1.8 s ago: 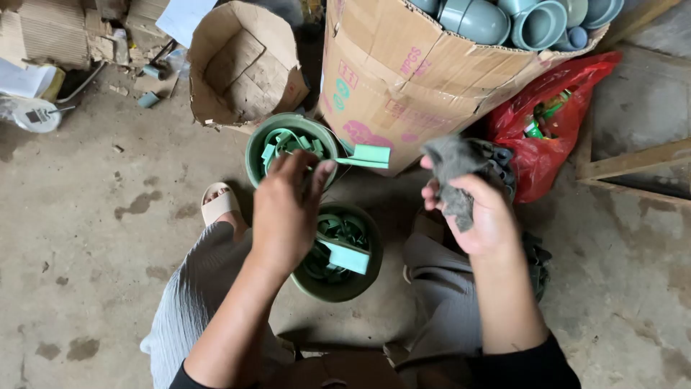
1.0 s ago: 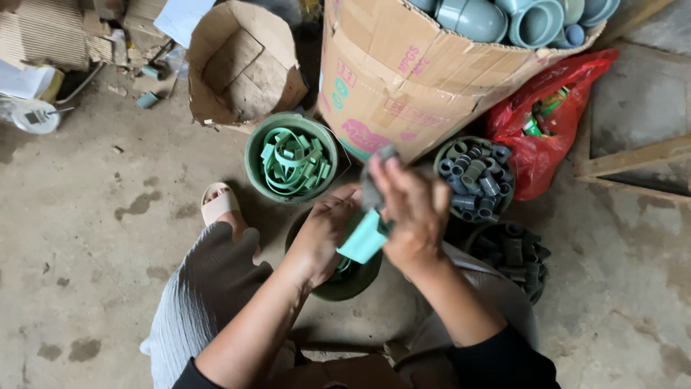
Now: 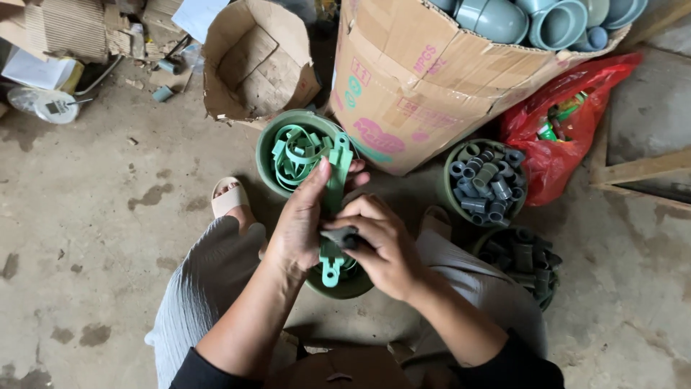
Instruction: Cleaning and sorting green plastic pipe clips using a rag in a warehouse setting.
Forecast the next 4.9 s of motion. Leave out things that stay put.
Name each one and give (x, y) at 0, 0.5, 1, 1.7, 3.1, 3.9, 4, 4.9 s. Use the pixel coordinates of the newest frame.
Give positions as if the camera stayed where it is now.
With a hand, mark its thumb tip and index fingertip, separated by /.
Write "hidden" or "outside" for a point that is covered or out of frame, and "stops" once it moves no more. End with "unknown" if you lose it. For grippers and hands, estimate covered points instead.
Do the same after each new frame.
gray rag: (343, 236) (341, 253) (436, 207) (483, 179) (424, 173) (469, 159) (444, 171) (433, 189)
green plastic pipe clip: (335, 207) (326, 227) (293, 207) hidden hidden hidden hidden hidden
green plastic pipe clip: hidden hidden hidden hidden (373, 183) (376, 168) (377, 162) (386, 194)
left hand: (333, 164)/(355, 165) (325, 167)/(340, 163) (292, 157)/(278, 169) (302, 216)/(297, 225) (348, 161)/(342, 190) (379, 173)/(382, 185) (381, 165)/(389, 174) (393, 199)/(402, 203)
right hand: (339, 241)/(330, 230) (336, 260)/(324, 256) (438, 200)/(420, 190) (483, 170)/(477, 156) (426, 152)/(419, 153) (490, 144)/(461, 126) (457, 156)/(434, 147) (414, 191)/(406, 173)

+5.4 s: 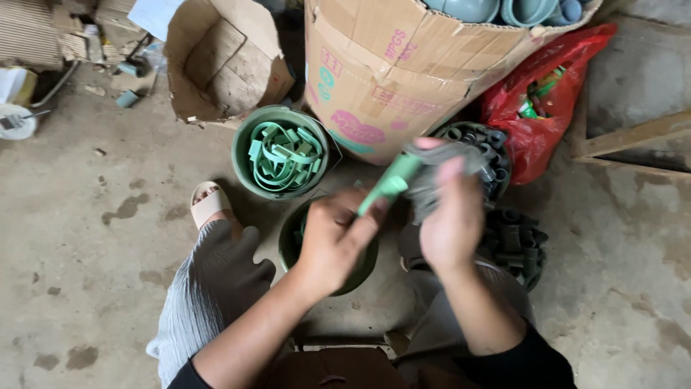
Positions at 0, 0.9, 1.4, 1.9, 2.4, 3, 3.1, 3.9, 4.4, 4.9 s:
gray rag: (441, 173) (385, 188) (390, 218) (382, 226) (371, 232) (406, 208) (404, 193) (382, 202) (413, 191) (395, 215)
green plastic pipe clip: (383, 187) (359, 157) (365, 229) (340, 214) (332, 211) (380, 225) (381, 227) (333, 181) (345, 181) (322, 170)
left hand: (381, 206)/(379, 223) (350, 160)/(377, 132) (345, 161)/(347, 175) (302, 143)/(321, 168) (293, 144)/(313, 163) (365, 171)/(361, 209) (372, 172)/(365, 207) (298, 159)/(335, 189) (310, 148)/(310, 188) (275, 136)/(284, 173)
right hand: (458, 162)/(430, 150) (387, 185)/(388, 145) (377, 198)/(369, 207) (353, 240)/(345, 223) (332, 250)/(337, 248) (373, 201)/(376, 213) (373, 173)/(378, 211) (365, 195)/(360, 172) (407, 183)/(391, 174) (385, 196)/(374, 178)

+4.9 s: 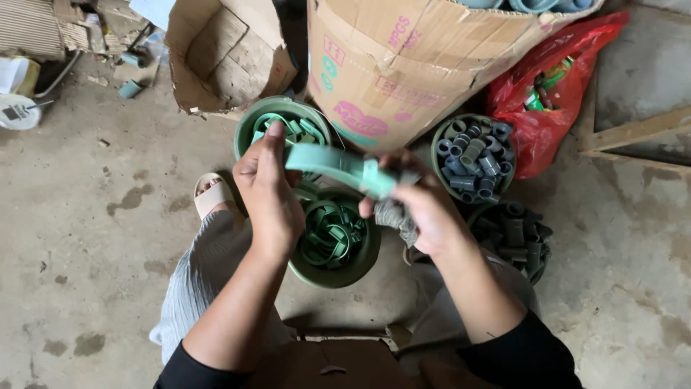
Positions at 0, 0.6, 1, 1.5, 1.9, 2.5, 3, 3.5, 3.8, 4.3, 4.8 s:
gray rag: (397, 207) (425, 168) (420, 157) (384, 174) (406, 181) (437, 176) (363, 175) (342, 178) (357, 172) (341, 237) (406, 202)
green plastic pipe clip: (324, 162) (363, 184) (353, 174) (356, 207) (354, 233) (349, 192) (346, 233) (337, 225) (341, 225) (323, 210) (253, 180)
left hand: (276, 127)/(286, 165) (361, 170)/(353, 184) (348, 157)/(346, 178) (355, 166)/(350, 192) (365, 175)/(350, 202) (351, 149)/(373, 168) (346, 161)/(363, 149) (349, 167)/(364, 157) (355, 160)/(370, 153) (329, 142)/(346, 140) (239, 145)/(237, 154)
right hand: (387, 189)/(375, 171) (375, 186)/(379, 172) (400, 163)/(410, 145) (381, 180)/(371, 169) (390, 175)/(384, 154) (460, 144)/(428, 140) (375, 184)/(362, 177) (351, 185)/(338, 183) (380, 179)/(348, 164) (343, 242)/(328, 238) (403, 200)/(393, 191)

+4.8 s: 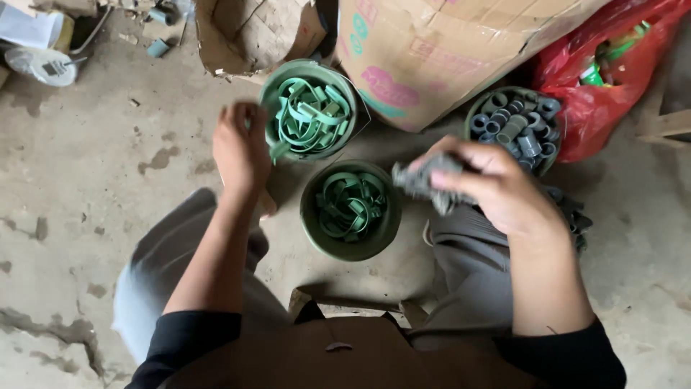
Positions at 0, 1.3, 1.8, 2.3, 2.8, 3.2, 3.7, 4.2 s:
gray rag: (432, 179) (505, 147) (475, 137) (462, 126) (433, 135) (479, 117) (399, 151) (464, 115)
green plastic pipe clip: hidden hidden hidden (344, 184) (361, 175) (382, 162) (341, 136) (370, 143)
left hand: (261, 107)/(259, 118) (366, 222)/(363, 229) (373, 222)/(360, 223) (339, 157)/(340, 188) (370, 148)/(384, 159) (386, 182)/(403, 163) (384, 162)/(383, 137) (412, 168)/(403, 144)
right hand: (429, 177)/(418, 166) (505, 129)/(500, 126) (482, 118)/(477, 119) (478, 101)/(462, 91) (405, 153)/(423, 125) (506, 87)/(483, 78) (404, 156)/(399, 146) (457, 127)/(465, 118)

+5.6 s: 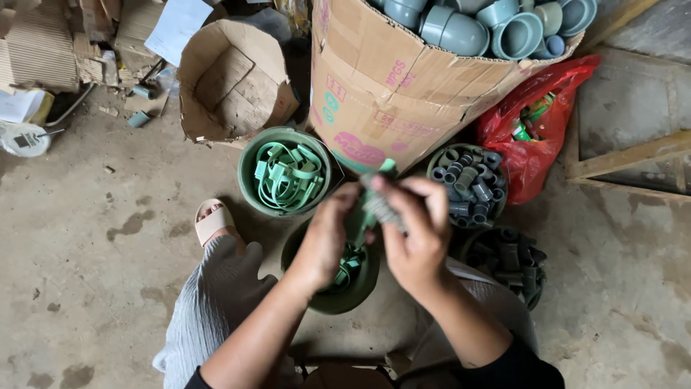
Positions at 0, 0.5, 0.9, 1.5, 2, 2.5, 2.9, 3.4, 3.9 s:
gray rag: (380, 203) (365, 226) (363, 232) (391, 244) (381, 221) (358, 257) (411, 247) (389, 218) (420, 203)
green plastic pipe clip: (361, 211) (361, 181) (322, 187) (367, 229) (393, 274) (348, 230) (338, 204) (370, 224) (354, 199)
left hand: (357, 192)/(379, 189) (342, 172)/(370, 172) (294, 151)/(328, 155) (324, 150)/(343, 181) (351, 171)/(362, 212) (339, 195)/(340, 191) (288, 166)/(309, 182) (366, 181)/(353, 200) (332, 166)/(331, 192)
right hand: (386, 204)/(379, 186) (374, 216)/(351, 205) (369, 228)/(354, 224) (359, 240)/(356, 218) (386, 228)/(377, 223) (371, 271)/(349, 250) (416, 234)/(401, 229) (374, 241)/(379, 223) (389, 204)/(405, 200)

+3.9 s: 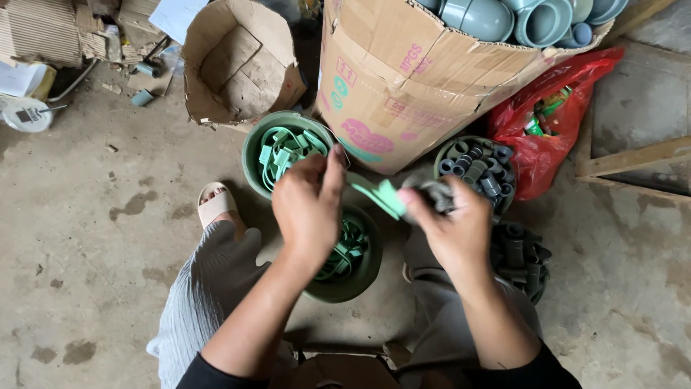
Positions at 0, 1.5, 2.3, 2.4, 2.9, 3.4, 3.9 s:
gray rag: (430, 194) (423, 204) (378, 222) (400, 211) (346, 259) (390, 272) (442, 204)
green plastic pipe clip: (362, 188) (366, 247) (350, 241) (352, 244) (330, 238) (316, 242) (266, 229)
left hand: (341, 153)/(338, 180) (371, 175)/(378, 198) (375, 171)/(385, 171) (384, 176)/(396, 175) (349, 159)/(361, 160) (348, 164)/(355, 162) (245, 181)/(246, 184)
right hand: (398, 194)/(415, 191) (434, 200)/(411, 188) (385, 237)/(370, 204) (407, 203)/(397, 188) (333, 255)/(329, 246) (379, 286)/(366, 276) (439, 190)/(434, 181)

